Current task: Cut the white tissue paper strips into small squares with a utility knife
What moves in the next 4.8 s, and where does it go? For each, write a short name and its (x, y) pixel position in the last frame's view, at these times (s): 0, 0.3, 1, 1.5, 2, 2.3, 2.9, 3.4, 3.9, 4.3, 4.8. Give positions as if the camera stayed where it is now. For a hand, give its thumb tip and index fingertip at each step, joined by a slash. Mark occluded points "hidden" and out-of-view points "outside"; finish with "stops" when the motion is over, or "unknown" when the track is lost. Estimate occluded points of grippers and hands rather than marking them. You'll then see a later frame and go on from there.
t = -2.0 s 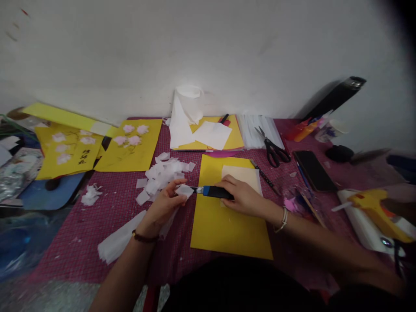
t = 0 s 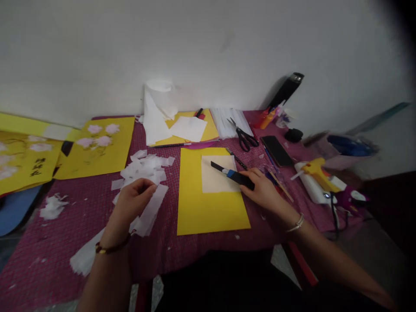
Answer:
black and blue utility knife: (233, 175) (229, 174) (248, 153) (248, 157) (246, 161) (244, 164) (248, 161) (248, 162) (246, 161) (247, 160) (250, 159)
white tissue sheet: (219, 175) (219, 175) (219, 175) (219, 175) (218, 166) (217, 167) (220, 167) (220, 170) (220, 170) (220, 173) (220, 168)
left hand: (157, 187)/(153, 189) (152, 185)/(148, 185) (206, 210)/(202, 208) (217, 184)/(216, 186) (213, 180)/(214, 185) (214, 181)/(215, 185) (217, 178)/(214, 186) (212, 184)/(216, 185) (212, 185)/(217, 186) (210, 186)/(216, 184) (214, 182)/(217, 185)
right hand: (242, 184)/(237, 173) (240, 181)/(234, 171) (253, 166)/(251, 156) (253, 170)/(250, 159) (251, 173)/(248, 163) (249, 175)/(246, 165) (253, 173)/(250, 163) (252, 173)/(249, 163) (252, 173)/(249, 163) (252, 173)/(249, 162) (253, 170)/(252, 161)

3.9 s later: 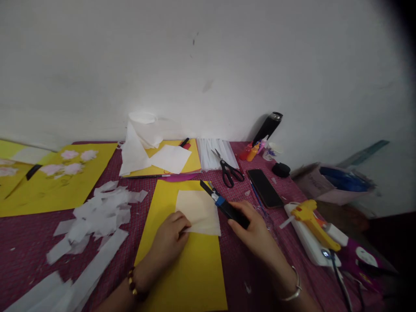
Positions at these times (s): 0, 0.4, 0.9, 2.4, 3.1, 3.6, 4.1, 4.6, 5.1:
black and blue utility knife: (224, 205) (226, 206) (228, 202) (220, 206) (224, 199) (220, 207) (231, 210) stops
white tissue sheet: (198, 211) (199, 214) (198, 210) (199, 213) (194, 210) (188, 209) (188, 212) (191, 247) (200, 248)
left hand: (184, 232)/(191, 234) (183, 233)/(190, 232) (187, 229)/(190, 233) (186, 232)/(190, 237) (173, 219)/(179, 218) (172, 225)/(178, 226) (184, 236)/(187, 240) (160, 250)/(164, 243) (181, 274)/(191, 263)
right hand: (232, 221)/(228, 207) (232, 220)/(229, 205) (232, 218)/(231, 205) (226, 221)/(224, 208) (233, 213)/(230, 201) (227, 221)/(225, 209) (221, 234)/(217, 212) (208, 266)/(195, 259) (221, 276)/(217, 277)

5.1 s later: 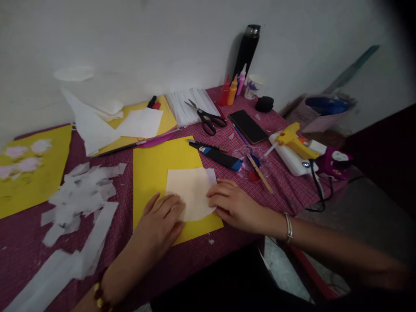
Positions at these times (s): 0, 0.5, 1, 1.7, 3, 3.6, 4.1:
white tissue sheet: (191, 193) (187, 209) (167, 196) (182, 206) (179, 198) (182, 196) (178, 200)
left hand: (178, 217)/(186, 207) (191, 240)/(193, 224) (141, 194)/(146, 191) (154, 229)/(164, 223) (162, 204)/(157, 213) (173, 202)/(182, 197) (176, 196)/(176, 189)
right hand: (213, 207)/(210, 209) (216, 219)/(210, 222) (193, 182)/(193, 184) (210, 206)/(197, 206) (200, 193)/(196, 197) stops

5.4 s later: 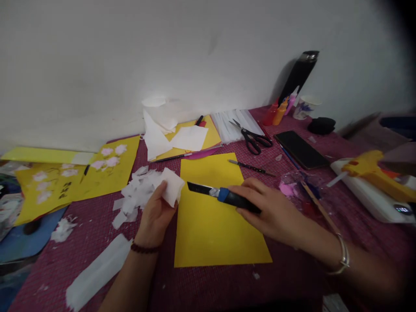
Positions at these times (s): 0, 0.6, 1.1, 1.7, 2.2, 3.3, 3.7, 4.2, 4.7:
black and blue utility knife: (226, 196) (227, 199) (229, 195) (233, 191) (228, 195) (233, 191) (229, 195) stops
white tissue sheet: (169, 186) (176, 185) (179, 183) (179, 182) (191, 191) (192, 189) (193, 188) (189, 188) (203, 193)
left hand: (168, 183)/(169, 176) (176, 183)/(176, 180) (184, 192)/(181, 188) (181, 191)/(178, 192) (196, 195)/(189, 201) unknown

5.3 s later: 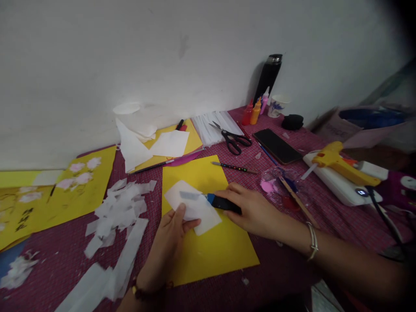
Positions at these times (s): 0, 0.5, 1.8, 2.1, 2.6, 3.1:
black and blue utility knife: (213, 200) (217, 194) (230, 182) (233, 188) stops
white tissue sheet: (192, 206) (188, 204) (192, 238) (191, 241) (196, 224) (195, 215)
left hand: (189, 204)/(189, 207) (185, 203)/(184, 208) (196, 224)/(193, 233) (195, 232)/(195, 236) (196, 222)/(193, 202) (191, 223)/(191, 208)
right hand: (227, 210)/(213, 196) (232, 205)/(217, 190) (240, 189)/(231, 177) (231, 198)/(222, 188) (211, 215)/(214, 217) (213, 210)/(211, 203)

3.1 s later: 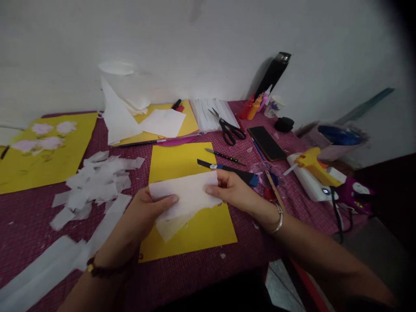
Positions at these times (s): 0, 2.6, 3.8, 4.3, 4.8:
black and blue utility knife: (229, 172) (223, 171) (202, 183) (200, 185) (204, 185)
white tissue sheet: (185, 194) (132, 178) (148, 184) (147, 189) (145, 188)
left hand: (181, 201)/(182, 188) (139, 176)/(136, 175) (164, 186)/(156, 185) (170, 194)/(165, 178) (169, 190)/(165, 179)
right hand: (205, 191)/(202, 185) (233, 179)/(226, 168) (218, 188)/(204, 177) stops

